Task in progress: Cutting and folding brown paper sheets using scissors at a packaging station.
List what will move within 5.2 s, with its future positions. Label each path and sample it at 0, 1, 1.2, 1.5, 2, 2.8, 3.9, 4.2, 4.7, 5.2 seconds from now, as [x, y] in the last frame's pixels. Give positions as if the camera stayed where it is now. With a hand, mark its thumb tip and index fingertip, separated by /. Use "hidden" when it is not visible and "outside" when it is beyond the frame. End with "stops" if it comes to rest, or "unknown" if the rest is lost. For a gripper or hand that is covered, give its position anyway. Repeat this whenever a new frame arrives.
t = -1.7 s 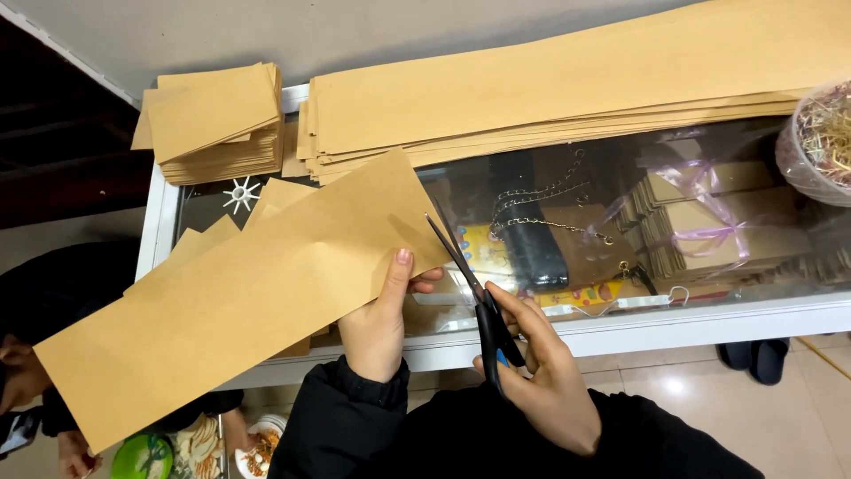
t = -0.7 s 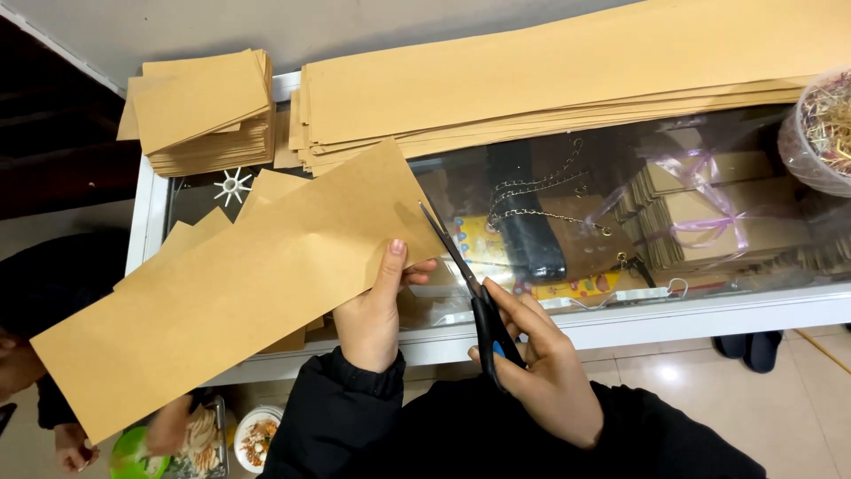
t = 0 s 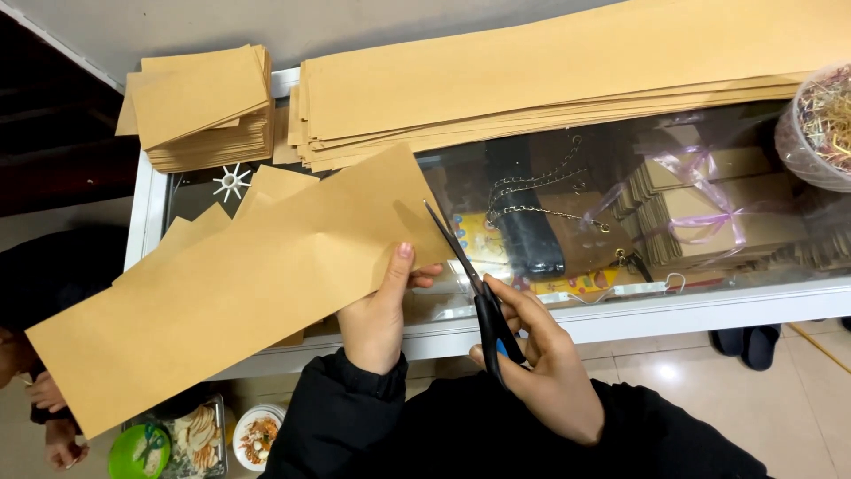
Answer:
black and blue scissors: [483, 294] [482, 293] [483, 290] [482, 286] [485, 279] [489, 275] stops
brown paper strip: [243, 285] [255, 291] [262, 292] [262, 288] [271, 281] [284, 277] [296, 279] [297, 281] [301, 277] [301, 275]
left hand: [407, 245]/[409, 245] [413, 255]/[418, 261] [417, 259]/[424, 263] [416, 252]/[423, 263] [424, 252]/[436, 264] [435, 254]/[443, 262] [446, 262]/[453, 268] [444, 263]/[449, 267] [450, 267]/[459, 273] [447, 267]/[457, 276]
right hand: [473, 353]/[486, 281] [470, 353]/[486, 278] [472, 350]/[487, 277] [473, 342]/[487, 273] [475, 336]/[491, 268] [477, 330]/[494, 263] stops

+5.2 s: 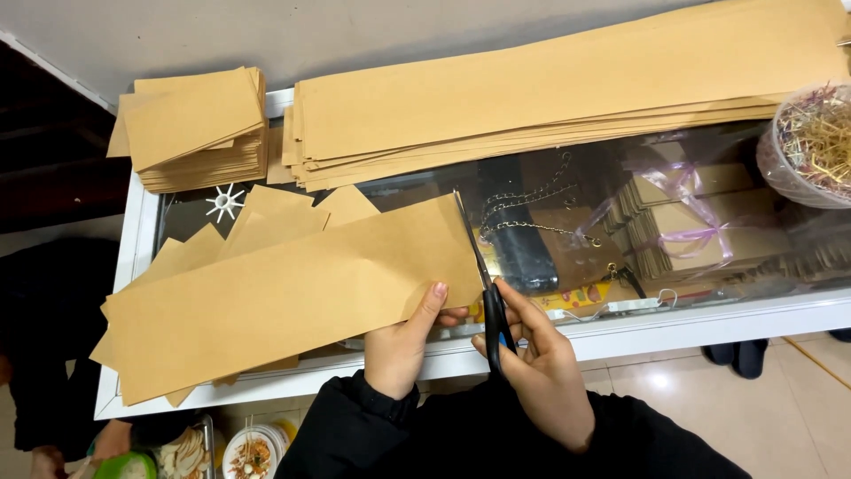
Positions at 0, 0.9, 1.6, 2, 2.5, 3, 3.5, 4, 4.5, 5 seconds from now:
black and blue scissors: [489, 289] [497, 294] [498, 299] [496, 316] [504, 322] [480, 305] [527, 312] [577, 304] [594, 278] [567, 249]
brown paper strip: [296, 297] [307, 295] [309, 303] [287, 311] [242, 337] [236, 348] [242, 337] [265, 314] [268, 309] [309, 283]
left hand: [443, 286]/[453, 294] [451, 291]/[457, 294] [452, 295]/[460, 298] [429, 292]/[433, 292] [398, 288]/[402, 287] [410, 290]/[421, 302] [412, 298]/[418, 302] [410, 299]/[411, 294] [412, 300]/[410, 295] [454, 290]/[438, 271]
right hand: [477, 343]/[495, 282] [485, 349]/[504, 290] [489, 352]/[506, 297] [489, 359]/[496, 304] [509, 345]/[504, 328] [477, 315]/[477, 313] [534, 332]/[526, 316] [574, 318]/[565, 296] [588, 292]/[586, 276] [579, 292]/[584, 252]

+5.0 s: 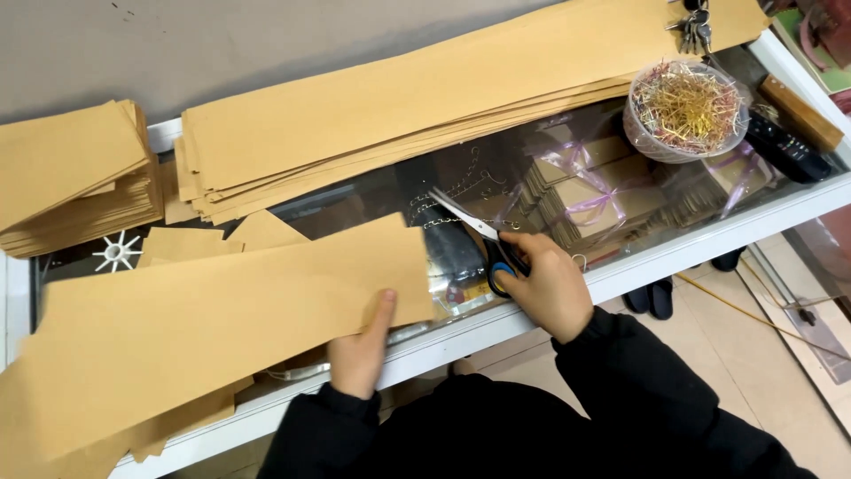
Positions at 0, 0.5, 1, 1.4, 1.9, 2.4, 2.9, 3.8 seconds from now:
black and blue scissors: [487, 237] [485, 237] [487, 257] stops
brown paper strip: [233, 322] [237, 323] [270, 294] [376, 256] [373, 315] [414, 370] [499, 461] outside
brown paper strip: [239, 327] [244, 329] [278, 302] [337, 301] [366, 268] stops
left hand: [389, 297]/[371, 281] [396, 300]/[394, 296] [407, 303]/[393, 291] [386, 286]/[401, 335] [269, 314]/[318, 273] [380, 364]/[353, 327] outside/[446, 460] outside
right hand: [505, 275]/[503, 236] [487, 271]/[489, 245] [440, 277]/[446, 277] [525, 245]/[527, 235] [510, 360]/[491, 354] [508, 368]/[499, 359] [532, 392]/[527, 379] outside

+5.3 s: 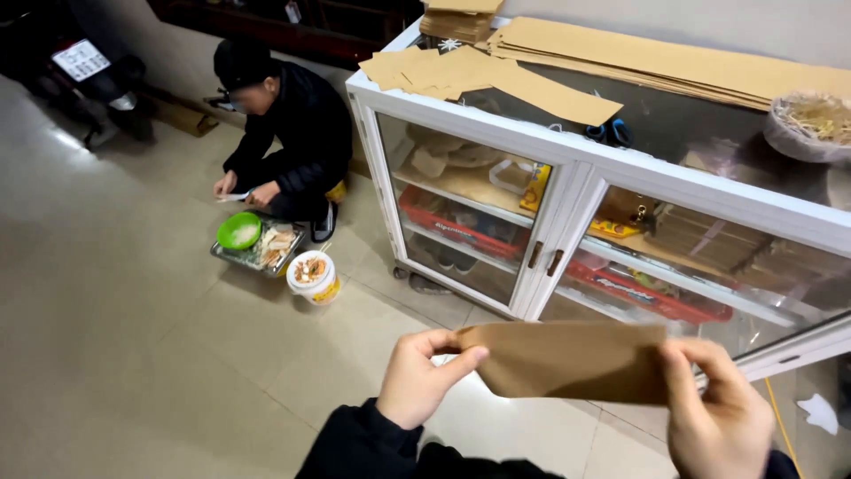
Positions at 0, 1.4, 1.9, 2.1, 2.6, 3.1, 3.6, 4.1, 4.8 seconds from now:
brown paper strip: [565, 361] outside [798, 409] [749, 324] [584, 170] [566, 109] [582, 75] [619, 53] [598, 46]
left hand: [484, 353]/[480, 350] outside [758, 381]/[761, 390] [715, 305]/[714, 312] [560, 159]/[561, 161] [558, 98]/[557, 102] [532, 50]/[533, 48] [605, 40]/[607, 36] [590, 27]/[592, 27]
right hand: [671, 349]/[666, 350] outside [759, 388]/[771, 396] [781, 330]/[783, 326] [593, 187]/[604, 163] [569, 119]/[569, 118] [614, 63]/[617, 66] [629, 63]/[638, 47] [622, 57]/[623, 58]

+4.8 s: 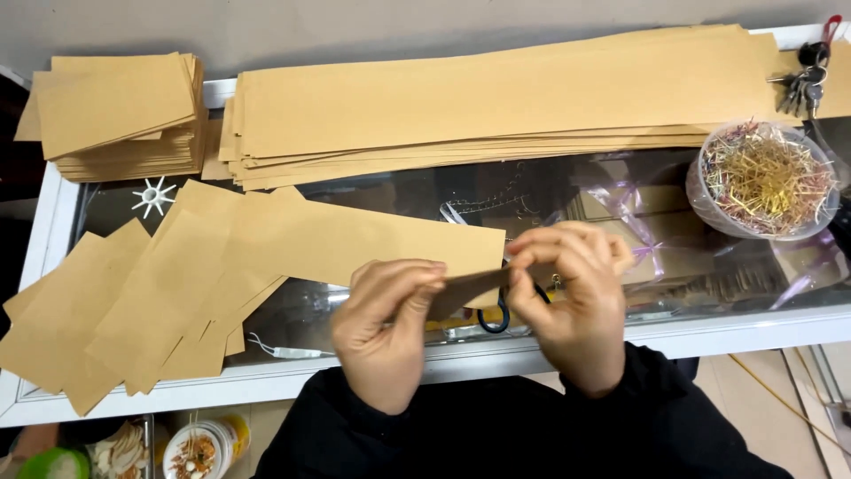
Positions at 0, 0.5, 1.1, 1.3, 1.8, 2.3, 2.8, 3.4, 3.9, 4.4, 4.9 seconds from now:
black and blue scissors: [489, 277] [489, 277] [489, 277] [489, 277] [505, 282] [527, 269] [502, 294] [463, 321] stops
brown paper strip: [465, 289] [419, 265] [408, 231] [378, 266] [359, 270] [345, 279] [311, 271] [303, 271] [304, 276] [301, 280] [299, 283]
left hand: [438, 280]/[442, 276] [376, 249]/[384, 249] [482, 347]/[507, 369] [450, 301]/[460, 268] [415, 269]/[438, 306] [431, 282]/[423, 276] [403, 267]/[391, 247] [400, 268]/[424, 237] [403, 272]/[425, 242] [403, 272]/[420, 240] [398, 274]/[417, 243]
right hand: [511, 271]/[513, 273] [513, 253]/[517, 238] [512, 236]/[512, 235] [489, 265]/[488, 266] [495, 317]/[504, 307] [528, 310]/[539, 287] [489, 351]/[506, 286] [457, 394]/[465, 303] [457, 398]/[465, 308] stops

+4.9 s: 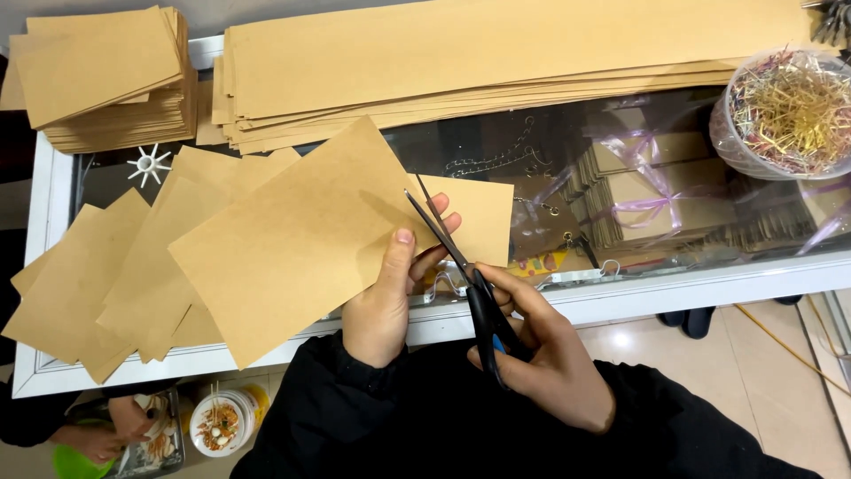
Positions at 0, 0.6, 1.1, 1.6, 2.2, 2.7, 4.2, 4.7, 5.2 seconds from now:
black and blue scissors: [475, 279] [467, 277] [462, 274] [462, 270] [474, 272] [474, 270] [468, 265] stops
brown paper strip: [303, 241] [297, 240] [293, 239] [293, 236] [324, 240] [324, 240] [329, 240] stops
left hand: [406, 228]/[425, 196] [399, 227]/[418, 194] [393, 225]/[415, 195] [390, 224]/[410, 194] [420, 234]/[446, 209] [416, 233]/[439, 204] [422, 236]/[452, 212] [429, 240]/[463, 220] [426, 237]/[458, 216]
right hand: [471, 353]/[476, 269] [470, 350]/[476, 269] [466, 347]/[472, 269] [466, 343]/[470, 269] [470, 345]/[476, 265] [469, 341]/[477, 262] [471, 336]/[479, 259] stops

